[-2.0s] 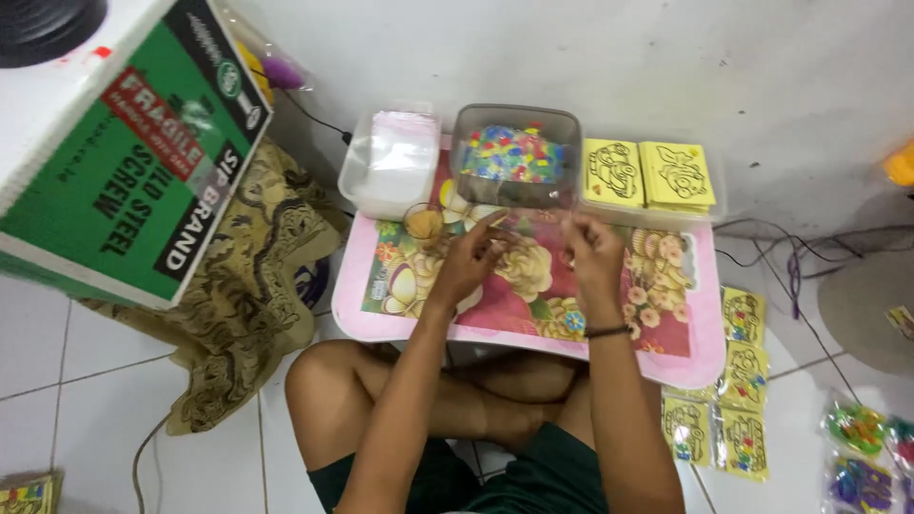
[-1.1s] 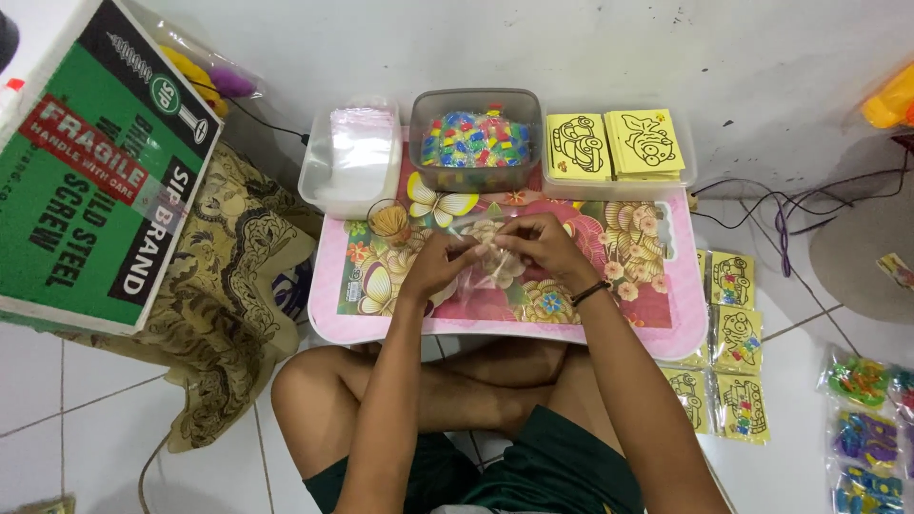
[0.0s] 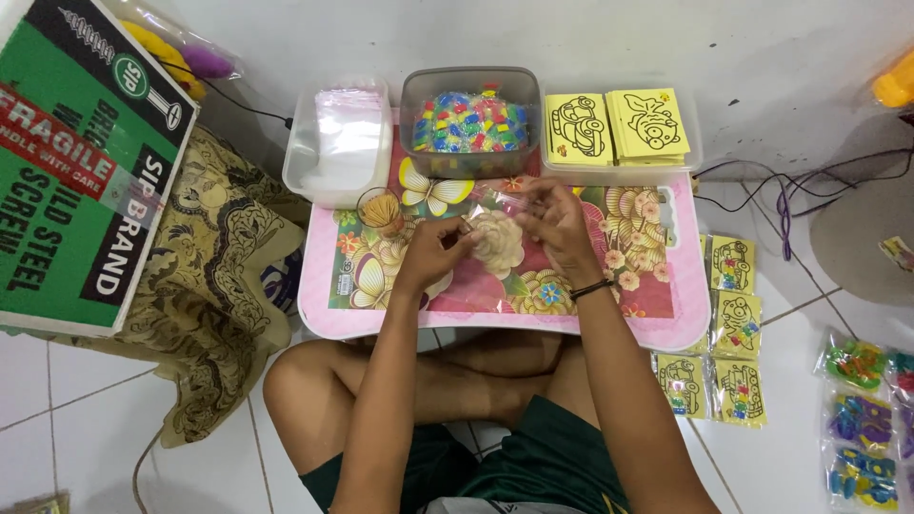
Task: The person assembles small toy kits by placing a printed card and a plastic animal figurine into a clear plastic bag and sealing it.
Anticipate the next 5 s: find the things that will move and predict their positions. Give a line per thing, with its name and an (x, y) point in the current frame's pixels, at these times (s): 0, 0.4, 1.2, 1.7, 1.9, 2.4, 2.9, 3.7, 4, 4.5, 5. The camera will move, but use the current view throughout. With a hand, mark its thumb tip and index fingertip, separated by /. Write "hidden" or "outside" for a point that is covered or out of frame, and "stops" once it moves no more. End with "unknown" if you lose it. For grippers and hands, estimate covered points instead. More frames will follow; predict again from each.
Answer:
clear plastic bag: (483, 243) (477, 243) (480, 255) (485, 258) (481, 267) (475, 269) (478, 272) (476, 274) stops
yellow fish picture card: (650, 123) (650, 123) (650, 123) (650, 123) (650, 123) (650, 123) (649, 120) (580, 186) (565, 198) (557, 203) (548, 217)
right hand: (516, 214)/(525, 194) (502, 226)/(505, 202) (503, 230)/(508, 232) (515, 204)/(522, 233) (557, 187)/(545, 223) (655, 138)/(668, 113) (648, 163)/(642, 131) (614, 186)/(624, 171) (599, 195)/(607, 178) (591, 197)/(600, 176) (585, 201)/(588, 182)

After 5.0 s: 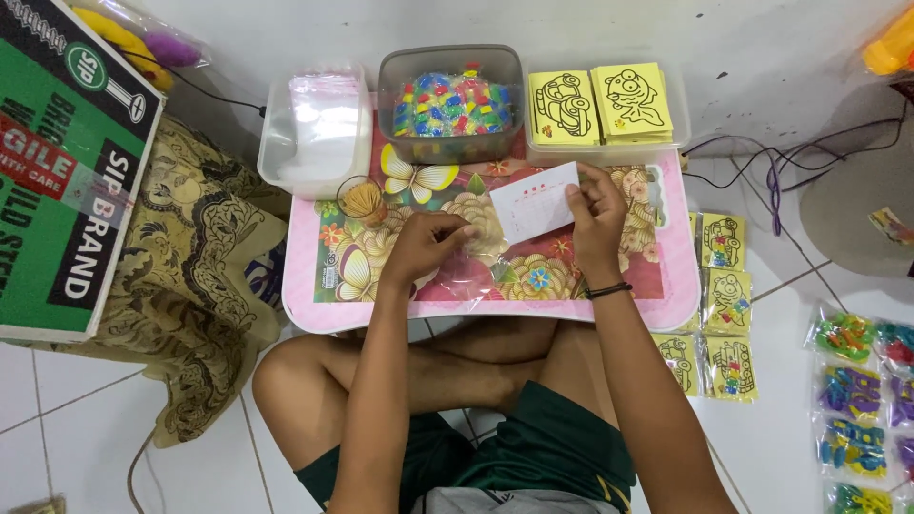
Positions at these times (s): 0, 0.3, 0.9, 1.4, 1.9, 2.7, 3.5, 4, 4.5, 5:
clear plastic bag: (463, 267) (464, 265) (493, 234) (495, 214) (494, 207) (497, 206) (497, 212) (496, 204) stops
yellow fish picture card: (537, 203) (515, 225) (547, 218) (529, 207) (527, 202) (504, 205) (479, 212) (477, 206) stops
left hand: (472, 233)/(473, 241) (474, 238)/(474, 235) (439, 208)/(473, 222) (419, 199)/(463, 216) (463, 219)/(439, 199) (465, 220)/(462, 209) (450, 211)/(458, 196) (446, 210)/(451, 187) stops
right hand: (574, 186)/(576, 166) (546, 205)/(546, 187) (563, 216)/(566, 196) (544, 226)/(547, 210) (541, 210)/(547, 197) (543, 205)/(548, 189) (535, 213)/(524, 203) (551, 195)/(547, 198) (558, 194)/(557, 195) (548, 201)/(550, 197)

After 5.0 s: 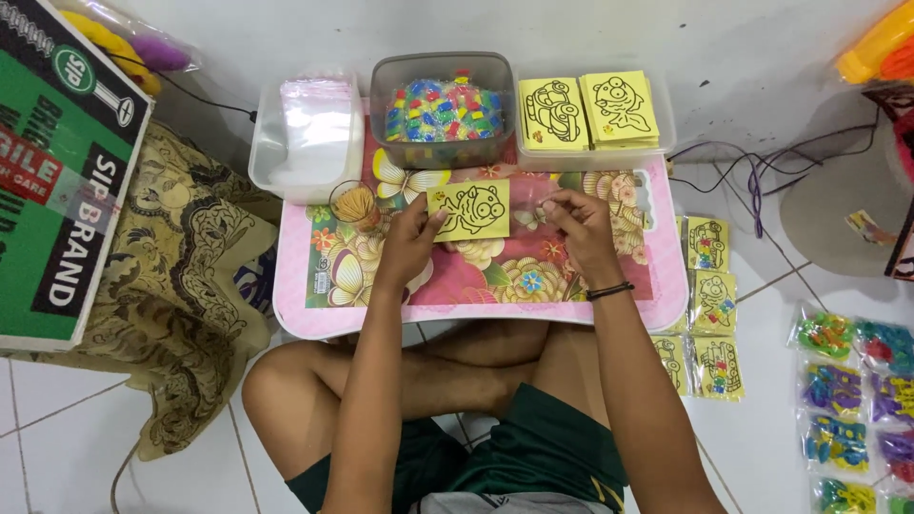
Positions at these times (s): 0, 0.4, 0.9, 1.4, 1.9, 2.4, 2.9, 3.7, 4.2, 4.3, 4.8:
small multicolored toy packet: hidden hidden hidden hidden hidden hidden hidden (451, 109) (475, 78) (502, 76) (561, 203)
left hand: (439, 215)/(446, 196) (443, 215)/(452, 200) (442, 215)/(449, 198) (438, 214)/(443, 197) (441, 217)/(447, 201) (443, 216)/(448, 200) (437, 212)/(444, 199) (444, 209)/(448, 204) (443, 210)/(437, 221) (442, 212)/(437, 220) (435, 210)/(438, 189)
right hand: (542, 205)/(544, 202) (547, 200)/(547, 198) (543, 203)/(553, 201) (537, 215)/(530, 207) (539, 219)/(545, 221) (535, 212)/(549, 212) (564, 189)/(571, 198) (467, 111)/(454, 108) (492, 82)/(474, 67) (525, 74)/(509, 65) (575, 201)/(568, 195)

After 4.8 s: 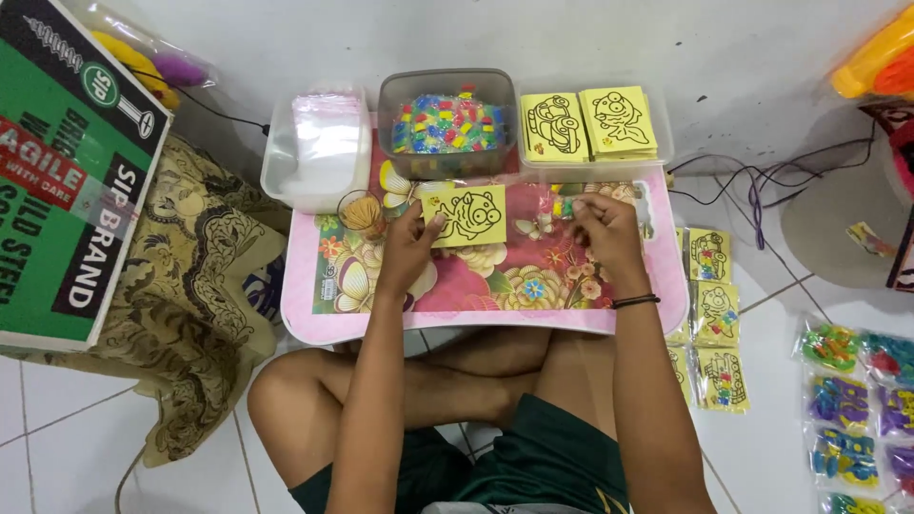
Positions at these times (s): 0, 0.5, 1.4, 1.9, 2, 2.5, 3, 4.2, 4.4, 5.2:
clear plastic bag: (486, 214) (486, 214) (495, 234) (495, 241) (494, 242) (490, 235) (496, 248) (497, 248) (496, 240) (481, 229)
yellow fish picture card: (464, 216) (467, 216) (481, 236) (481, 243) (480, 244) (476, 238) (482, 250) (484, 249) (481, 242) (466, 234)
small multicolored toy packet: (563, 208) (525, 201) (484, 237) (479, 236) (478, 241) (484, 226) (489, 238) (488, 239) (472, 231) (455, 224)
left hand: (438, 217)/(441, 196) (439, 220)/(443, 204) (456, 237)/(461, 224) (455, 237)/(460, 242) (456, 239)/(461, 242) (455, 235)/(456, 243) (464, 243)/(458, 256) (462, 241)/(451, 256) (457, 234)/(452, 252) (448, 221)/(440, 252)
right hand: (577, 206)/(569, 200) (538, 196)/(530, 188) (498, 222)/(497, 187) (499, 240)/(495, 225) (501, 235)/(497, 218) (506, 219)/(511, 219) (496, 245)/(493, 226) (491, 240)/(500, 235) (506, 210)/(509, 217) (563, 182)/(546, 193)

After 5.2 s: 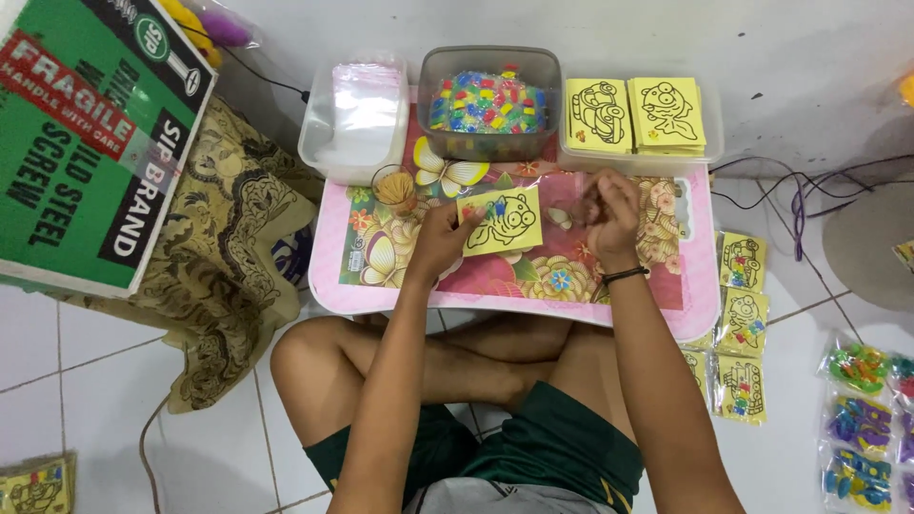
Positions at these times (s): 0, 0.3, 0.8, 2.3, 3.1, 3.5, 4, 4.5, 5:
clear plastic bag: (516, 217) (511, 206) (524, 199) (505, 212) (516, 212) (514, 208) (508, 210) stops
yellow fish picture card: (500, 221) (495, 211) (517, 200) (497, 214) stops
wooden toothpick: hidden hidden hidden (455, 140) (595, 190) (561, 195) (532, 203) (518, 206) hidden
left hand: (483, 207)/(472, 237) (474, 206)/(477, 219) (472, 211)/(475, 222) (479, 209)/(479, 216) (479, 204)/(470, 230) stops
right hand: (604, 176)/(585, 187) (591, 168)/(588, 173) (417, 216)/(404, 194) (472, 131)/(472, 126) (623, 182)/(621, 180) (587, 192)/(584, 187) (533, 205)/(539, 195) (526, 206)/(549, 171) (528, 216)/(527, 193)

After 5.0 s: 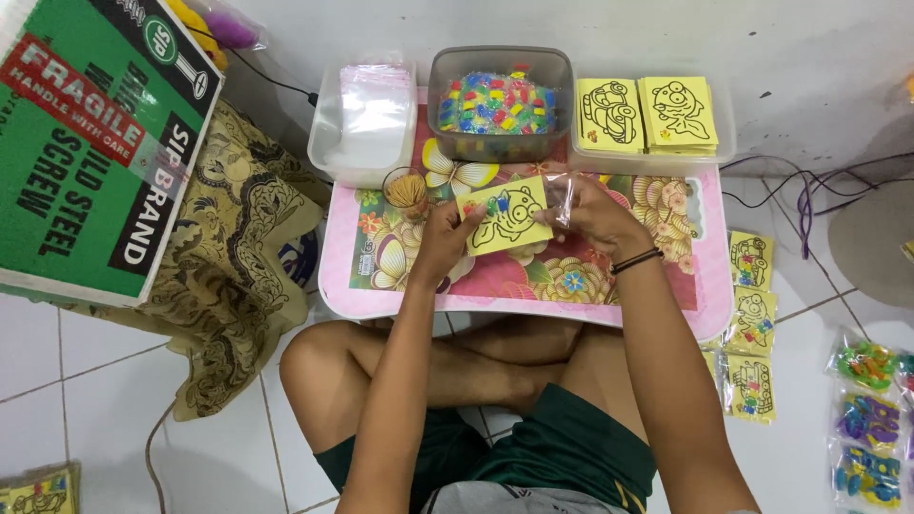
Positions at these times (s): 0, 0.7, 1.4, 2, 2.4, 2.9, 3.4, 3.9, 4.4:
clear plastic bag: (518, 213) (520, 215) (521, 215) (520, 219) (511, 181) (527, 220) (521, 235) (521, 240) (521, 242)
yellow fish picture card: (506, 216) (506, 217) (505, 218) (507, 222) (498, 192) (526, 234) (520, 239) stops
small multicolored toy packet: (496, 204) (498, 206) (495, 207) (497, 210) (486, 186) (520, 248) (515, 256) stops
left hand: (482, 208)/(482, 228) (484, 208)/(482, 230) (485, 204)/(481, 228) (484, 206)/(485, 228) (475, 193)/(475, 221) (489, 215)/(478, 174) (489, 213)/(495, 195) stops
right hand: (538, 217)/(536, 193) (528, 216)/(528, 209) (530, 217)/(530, 203) (516, 226)/(518, 209) (595, 172)/(560, 173) (547, 200)/(566, 155) (539, 209)/(544, 187) (539, 212)/(548, 200) (542, 214)/(552, 205)

